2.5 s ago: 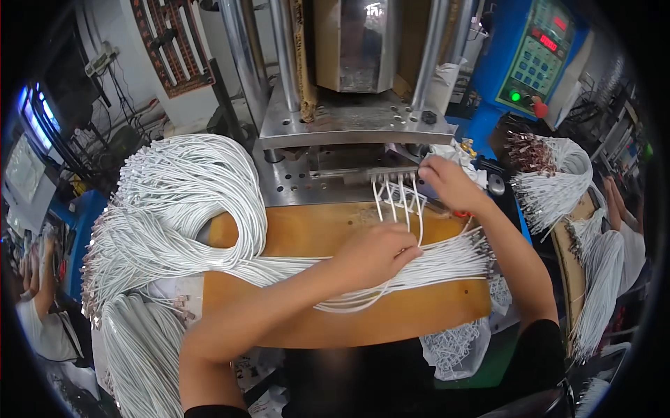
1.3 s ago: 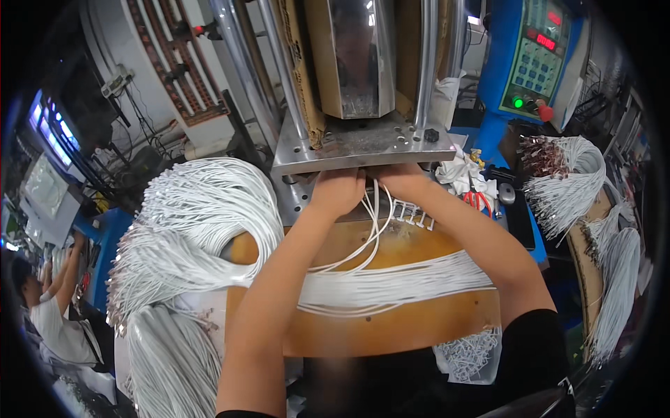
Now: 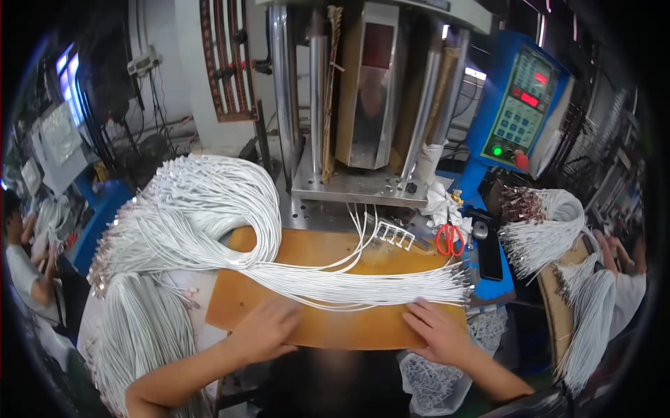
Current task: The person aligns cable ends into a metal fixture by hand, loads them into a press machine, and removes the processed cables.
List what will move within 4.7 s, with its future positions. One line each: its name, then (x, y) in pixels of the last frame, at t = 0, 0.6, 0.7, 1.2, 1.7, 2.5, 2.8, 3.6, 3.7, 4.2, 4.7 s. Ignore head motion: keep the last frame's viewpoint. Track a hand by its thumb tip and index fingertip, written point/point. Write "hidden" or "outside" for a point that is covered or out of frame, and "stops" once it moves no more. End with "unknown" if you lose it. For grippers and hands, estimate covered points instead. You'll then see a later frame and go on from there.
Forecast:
metal fixture bar: (406, 236) (406, 236) (406, 236) (406, 236) (406, 236) (401, 229) (396, 238) (387, 240) (387, 239) (388, 247) (394, 243)
small bunch of white cables: hidden hidden hidden (374, 274) (357, 264) (363, 305) (365, 306) (372, 307) (373, 307) (376, 311) (381, 312)
white plastic runner frame: (395, 236) (461, 297) (473, 308) hidden hidden hidden hidden hidden hidden hidden hidden
left hand: (291, 341)/(305, 314) (357, 300)/(338, 272) (344, 302)/(332, 275) (345, 277)/(339, 275) (319, 257)/(315, 260) (393, 257)/(395, 266) (390, 261)/(390, 270) (393, 271)/(390, 277) (394, 270)/(391, 277) (388, 259)/(386, 276) (388, 268)/(387, 281)
right hand: (413, 348)/(407, 316) (455, 264)/(459, 260) (480, 288)/(482, 284) (418, 280)/(414, 269) (397, 283)/(401, 277) (410, 252)/(405, 240) (410, 253)/(405, 244) (402, 256)/(393, 257) (408, 256)/(397, 255) (404, 264)/(402, 262) (407, 263)/(407, 260)

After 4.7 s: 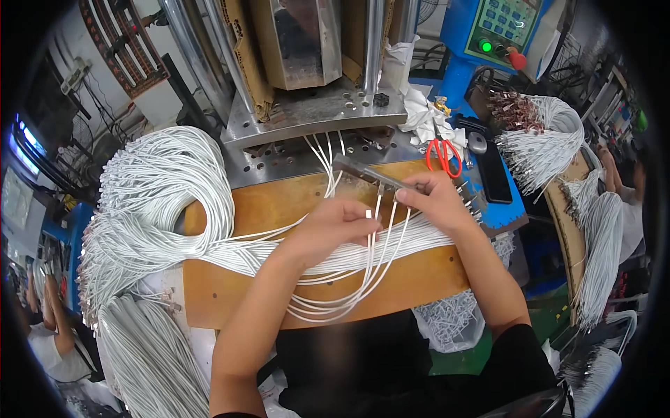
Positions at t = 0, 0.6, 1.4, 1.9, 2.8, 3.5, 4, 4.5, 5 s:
metal fixture bar: (375, 176) (369, 188) (385, 188) (395, 202) (395, 202) (350, 137) hidden hidden hidden
small bunch of white cables: (331, 183) (331, 183) (331, 183) (330, 171) (159, 196) hidden hidden hidden hidden
small bunch of white cables: (377, 266) (371, 268) (372, 256) (373, 272) (373, 272) (373, 192) (330, 191) stops
left hand: (374, 210)/(376, 226) (363, 204)/(357, 211) (351, 197)/(347, 189) (344, 155)/(355, 152) (159, 181)/(167, 197) (397, 224)/(385, 223) (334, 150)/(326, 150) (300, 134)/(303, 116) (300, 136)/(303, 117)
right hand: (398, 197)/(396, 192) (391, 206)/(391, 201) (400, 202)/(405, 198) (353, 104)/(354, 96) (380, 162)/(396, 160) (392, 136)/(396, 138) (357, 104)/(355, 99) (329, 123)/(324, 111) (330, 121)/(326, 107)

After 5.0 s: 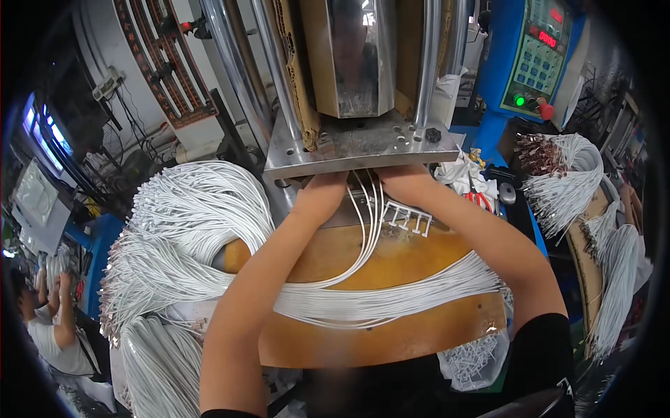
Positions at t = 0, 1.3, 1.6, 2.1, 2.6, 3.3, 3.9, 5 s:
small bunch of white cables: hidden hidden hidden hidden hidden (405, 257) (411, 310) (398, 305)
white plastic runner frame: (407, 219) (407, 219) (407, 219) (436, 224) hidden hidden hidden hidden
left hand: (343, 181)/(346, 162) (294, 353)/(303, 332) (301, 358)/(306, 331) (363, 327)/(362, 287) (334, 297)/(324, 284) (379, 272)/(370, 269) (405, 311)/(402, 323) (425, 256)/(422, 264)
right hand: (373, 169)/(369, 155) (458, 336)/(454, 300) (450, 340)/(450, 298) (453, 215)/(455, 212) (379, 301)/(393, 283) (450, 266)/(451, 250) (446, 269)/(444, 253) (436, 229)/(422, 233)

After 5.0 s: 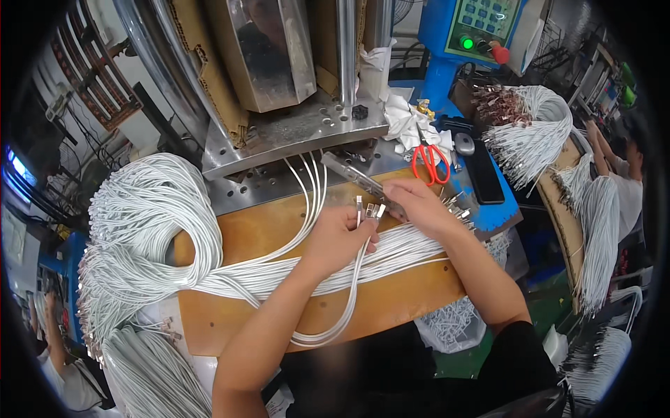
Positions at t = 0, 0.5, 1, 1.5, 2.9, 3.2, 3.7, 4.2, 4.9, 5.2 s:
metal fixture bar: (361, 181) (346, 192) (356, 196) (363, 185) (386, 207) (386, 207) (386, 207) (375, 202) hidden hidden
small bunch of white cables: (312, 211) (312, 211) (312, 211) (312, 211) (302, 198) (301, 195) (335, 242) hidden hidden hidden
small bunch of white cables: (356, 277) (353, 278) (359, 280) (359, 275) (367, 284) (367, 284) (367, 284) (362, 277) (319, 220) (324, 209)
left hand: (375, 221)/(375, 229) (370, 222)/(372, 230) (362, 216)/(364, 225) (344, 203)/(350, 221) (314, 192)/(322, 199) (309, 189)/(320, 188) (305, 302)/(301, 305) (247, 220)/(248, 225) (328, 176)/(320, 177) (306, 164)/(301, 146)
right hand: (384, 191)/(370, 197) (381, 205)/(367, 201) (378, 215)/(375, 206) (383, 209)/(380, 201) (331, 119)/(334, 113) (331, 116)/(332, 107) (352, 159)/(368, 162) (415, 220)/(421, 215) (347, 118)/(344, 102) (337, 119)/(333, 112)

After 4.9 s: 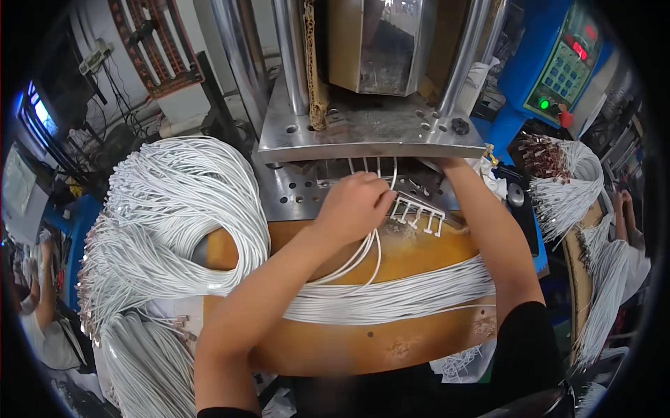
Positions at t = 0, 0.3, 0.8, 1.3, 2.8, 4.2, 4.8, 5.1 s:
metal fixture bar: (427, 209) (427, 209) (427, 209) (427, 209) (427, 209) (427, 209) (416, 197) (421, 212)
small bunch of white cables: (368, 242) (376, 232) (373, 231) (387, 240) stops
small bunch of white cables: hidden hidden hidden hidden hidden (412, 313) (390, 309) (395, 306)
left hand: (392, 201)/(382, 201) (370, 185)/(368, 165) (366, 170)/(360, 149) (298, 364)/(304, 334) (432, 321)/(435, 289) (409, 333)/(405, 338) (427, 242)/(428, 252) (422, 257)/(427, 255)
right hand: (409, 142)/(407, 125) (402, 142)/(397, 133) (373, 161)/(368, 148) (456, 337)/(456, 303) (422, 217)/(429, 194) (441, 272)/(440, 260) (447, 221)/(442, 206) (434, 239)/(429, 235)

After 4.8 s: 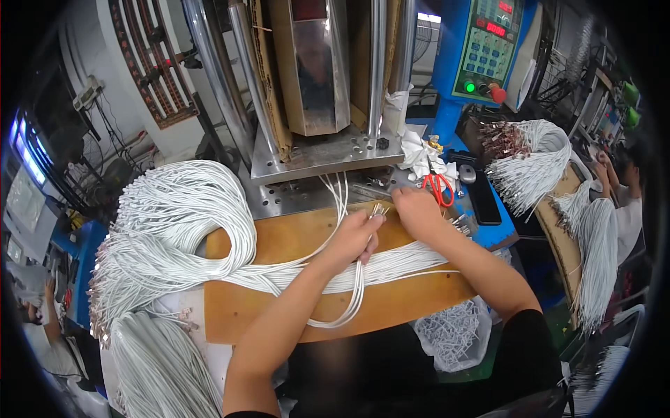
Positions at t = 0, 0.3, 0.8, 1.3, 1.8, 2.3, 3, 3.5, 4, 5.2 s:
metal fixture bar: (375, 190) (376, 198) (361, 209) (362, 213) (374, 216) (379, 212) (375, 217) (399, 228) stops
small bunch of white cables: (341, 204) (341, 204) (341, 204) (341, 204) (341, 204) (341, 204) (341, 204) (339, 220) (336, 203) hidden
small bunch of white cables: (359, 280) (365, 280) (367, 288) (373, 289) (377, 286) (375, 278) (372, 281) (371, 287) (380, 292) (378, 292)
left hand: (382, 219)/(386, 230) (382, 234)/(387, 234) (384, 241)/(389, 238) (382, 232)/(383, 239) (376, 232)/(380, 233) (368, 228)/(373, 234) (361, 227)/(366, 233) (328, 203)/(330, 198) (345, 186)/(353, 186) (270, 210)/(264, 226)
right hand: (405, 206)/(400, 195) (391, 219)/(388, 218) (393, 217)/(382, 221) (391, 221)/(383, 222) (392, 228)/(390, 223) (396, 230)/(397, 222) (391, 233)/(390, 223) (408, 222)/(413, 218) (358, 151)/(356, 141) (417, 222)/(427, 216)

